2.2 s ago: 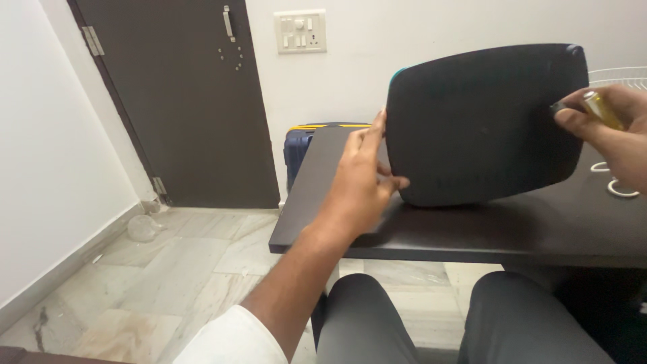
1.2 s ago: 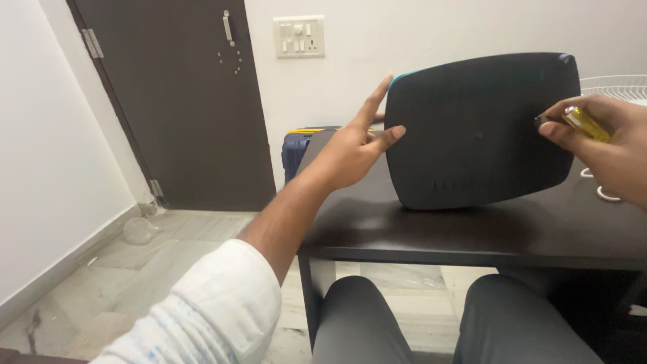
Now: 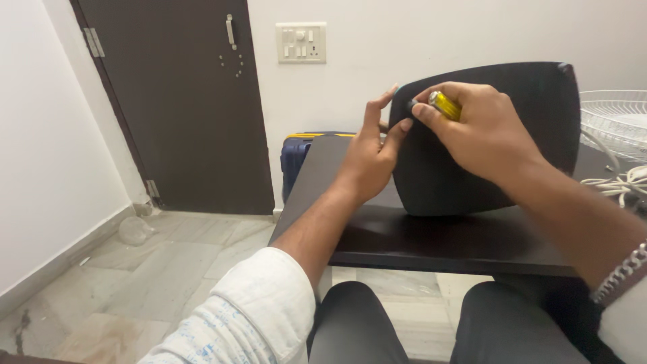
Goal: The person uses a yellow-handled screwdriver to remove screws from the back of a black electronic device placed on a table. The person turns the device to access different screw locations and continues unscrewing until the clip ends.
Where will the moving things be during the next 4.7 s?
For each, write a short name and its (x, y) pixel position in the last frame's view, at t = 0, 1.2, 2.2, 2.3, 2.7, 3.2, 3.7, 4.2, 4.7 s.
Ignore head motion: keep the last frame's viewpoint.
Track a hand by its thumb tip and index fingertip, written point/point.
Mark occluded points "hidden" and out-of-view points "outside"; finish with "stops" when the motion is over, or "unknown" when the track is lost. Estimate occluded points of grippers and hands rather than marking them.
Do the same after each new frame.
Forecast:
yellow-handled screwdriver: (447, 106) (446, 83) (450, 90) (474, 80) (469, 133) (442, 137) (444, 137) (444, 135) (438, 124)
small black rubber foot with screw: (411, 104) (404, 99) (401, 102) (400, 101) (396, 102) stops
left hand: (407, 122)/(392, 85) (412, 123)/(396, 83) (405, 127)/(397, 95) (402, 124)/(395, 93) (401, 108)/(396, 88) stops
right hand: (415, 107)/(422, 101) (412, 100)/(420, 96) (415, 92)/(425, 83) (446, 73)/(444, 70) (439, 124)/(450, 116) (417, 142)/(414, 116) (419, 144)/(414, 115) (419, 145)/(417, 122) (415, 141)/(409, 115)

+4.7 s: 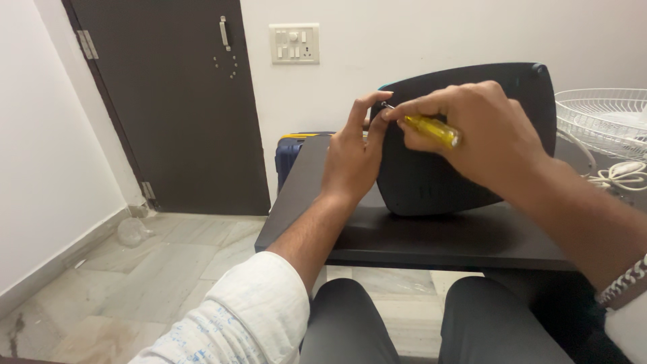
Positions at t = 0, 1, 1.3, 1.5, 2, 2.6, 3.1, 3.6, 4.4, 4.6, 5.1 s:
black plastic fan base: (464, 140) (462, 137) (457, 138) (456, 139) (459, 139) (461, 141) (457, 139) (453, 137) (449, 142) stops
yellow-handled screwdriver: (423, 124) (416, 127) (434, 102) (472, 82) (457, 127) (436, 100) (449, 111) (558, 117) (544, 146) (543, 148) (544, 155)
small black rubber foot with screw: (382, 104) (381, 108) (377, 103) (378, 103) (375, 102) (390, 101) (413, 115) (506, 117) (501, 149) (500, 152) (504, 158)
left hand: (389, 111)/(384, 91) (380, 112)/(380, 98) (385, 109)/(378, 91) (388, 108)/(381, 88) (384, 106)/(375, 91) (391, 107)/(391, 91) (395, 118)/(379, 79) (377, 166)/(361, 136) (368, 141)/(358, 133) (362, 137)/(357, 136) (361, 124)/(358, 124)
right hand: (401, 140)/(395, 115) (397, 140)/(388, 117) (405, 109)/(403, 91) (430, 77)/(436, 70) (439, 110)/(421, 98) (400, 104)/(394, 102) (419, 119)/(418, 108) (513, 124)/(519, 117) (507, 150)/(503, 150) (509, 156)/(506, 156) (513, 163)/(510, 161)

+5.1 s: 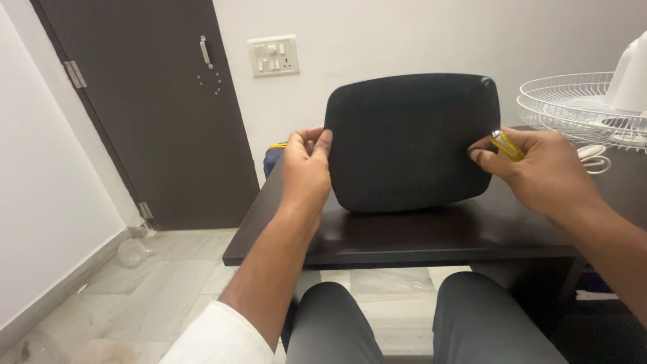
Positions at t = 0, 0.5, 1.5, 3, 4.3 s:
black plastic fan base: (412, 143) (415, 142) (427, 138) (426, 137) (431, 141)
yellow-handled screwdriver: (508, 147) (513, 132) (375, 94) (367, 106) (397, 88)
small black rubber foot with screw: (470, 153) (474, 137) (348, 107) hidden (368, 99)
left hand: (327, 132)/(327, 132) (333, 136)/(317, 115) (341, 135)/(335, 109) (348, 140)/(332, 111) (361, 155)/(347, 147)
right hand: (479, 157)/(477, 155) (483, 144)/(483, 140) (354, 105)/(361, 93) (349, 114)/(356, 98) (373, 97)/(371, 97)

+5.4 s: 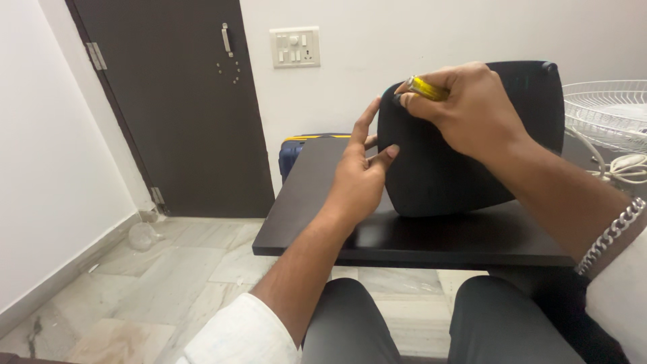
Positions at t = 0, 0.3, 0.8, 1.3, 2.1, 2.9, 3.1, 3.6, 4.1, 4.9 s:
black plastic fan base: (471, 139) (470, 139) (470, 139) (466, 139) stops
yellow-handled screwdriver: (429, 90) (421, 91) (413, 89) (409, 86) (414, 84) (420, 84) (417, 90) (466, 92) (427, 124) (423, 119)
small black rubber foot with screw: (397, 98) (392, 100) (388, 97) (382, 100) stops
left hand: (396, 148)/(376, 98) (396, 147)/(377, 96) (397, 151)/(375, 98) (390, 151)/(370, 99) (391, 152)/(371, 102) (389, 153)/(370, 104) (389, 143)/(374, 94) stops
right hand: (408, 102)/(409, 88) (399, 101)/(402, 89) (396, 101)/(401, 89) (386, 102)/(401, 80) (388, 100)/(397, 90) (389, 100)/(400, 95) (384, 102)/(400, 94) (441, 57)/(440, 64) (400, 121)/(414, 109) (396, 119)/(410, 109)

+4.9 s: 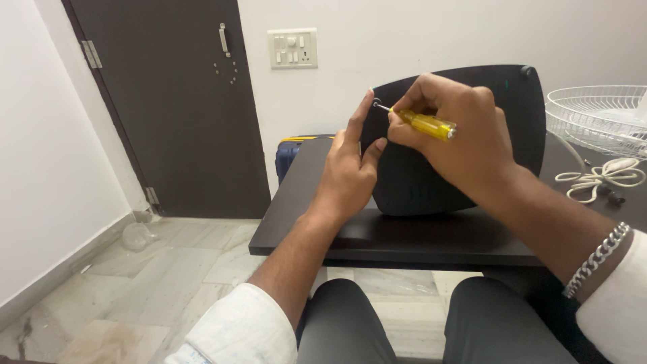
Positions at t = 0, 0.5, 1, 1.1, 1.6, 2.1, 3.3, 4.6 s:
yellow-handled screwdriver: (416, 120) (400, 107) (399, 109) (395, 108) (356, 153) (363, 150) (385, 138) hidden
left hand: (381, 144)/(370, 94) (386, 126)/(371, 90) (373, 112)/(368, 100) (371, 111)/(369, 100) (359, 111)/(361, 98) (379, 112)/(373, 104) (376, 110)/(366, 99) (365, 114)/(360, 107)
right hand: (389, 121)/(403, 110) (375, 112)/(393, 99) (371, 117)/(384, 100) (370, 119)/(383, 99) (355, 168)/(336, 127) (369, 178)/(358, 160) (392, 159)/(383, 135) (385, 132)/(361, 126)

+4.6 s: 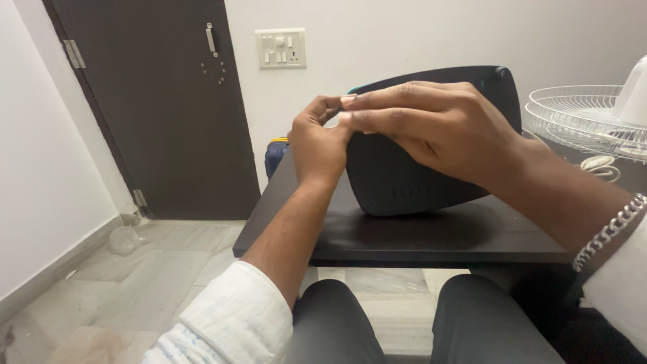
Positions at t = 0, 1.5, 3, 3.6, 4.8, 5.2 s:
yellow-handled screwdriver: hidden (351, 103) (363, 108) hidden (361, 103) (372, 99)
left hand: (354, 110)/(349, 102) (347, 113)/(349, 90) (347, 112)/(349, 96) (346, 112)/(339, 87) (343, 118)/(352, 96) (347, 109)/(350, 88)
right hand: (371, 127)/(347, 120) (363, 140)/(348, 138) (351, 139)/(338, 126) (356, 141)/(346, 126) (357, 140)/(354, 123) (361, 133)/(351, 117)

